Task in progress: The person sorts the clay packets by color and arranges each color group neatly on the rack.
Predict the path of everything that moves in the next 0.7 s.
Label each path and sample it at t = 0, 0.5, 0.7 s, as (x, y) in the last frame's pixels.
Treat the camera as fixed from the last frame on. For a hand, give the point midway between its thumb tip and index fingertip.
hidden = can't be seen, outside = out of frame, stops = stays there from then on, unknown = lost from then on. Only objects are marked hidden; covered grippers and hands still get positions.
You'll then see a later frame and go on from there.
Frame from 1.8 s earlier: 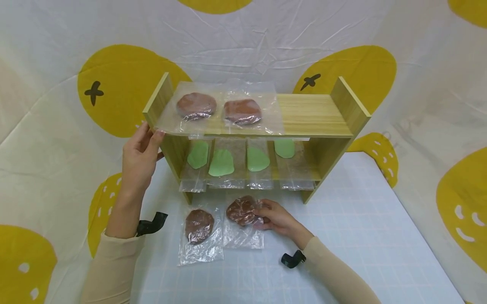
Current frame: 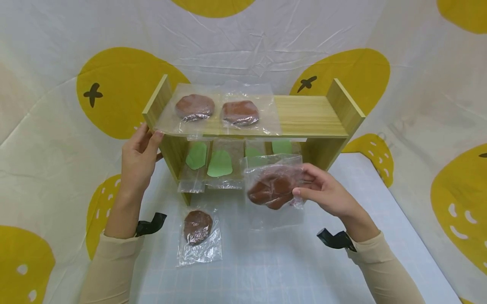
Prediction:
brown clay packet in clear plastic: (273, 191) (294, 141) (298, 112)
right hand: (292, 186) (318, 130) (323, 100)

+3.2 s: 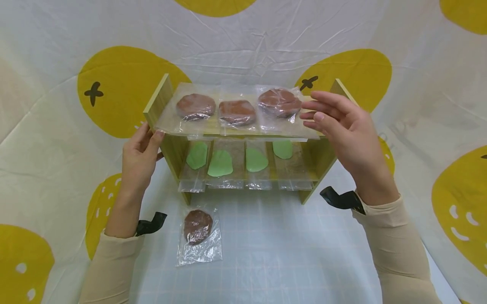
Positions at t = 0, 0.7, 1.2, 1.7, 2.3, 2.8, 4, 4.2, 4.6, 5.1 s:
brown clay packet in clear plastic: (199, 233) (199, 233) (199, 233) (199, 233) (199, 233) (199, 233) (199, 232) (200, 232) (199, 232) (209, 232)
right hand: (315, 105) (279, 152) (248, 188) (229, 219) (222, 215) (217, 217) (214, 213) (212, 216) (210, 227) (219, 222)

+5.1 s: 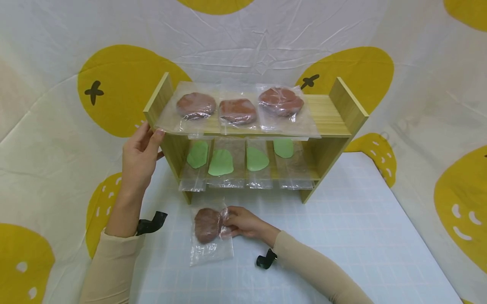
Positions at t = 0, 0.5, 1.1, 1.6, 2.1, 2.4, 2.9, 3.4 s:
brown clay packet in clear plastic: (209, 231) (229, 234) (248, 230) (262, 213) (298, 174) (331, 130) (343, 81) (330, 93)
right hand: (220, 221) (239, 223) (260, 221) (281, 205) (325, 170) (362, 126) (373, 74) (348, 76)

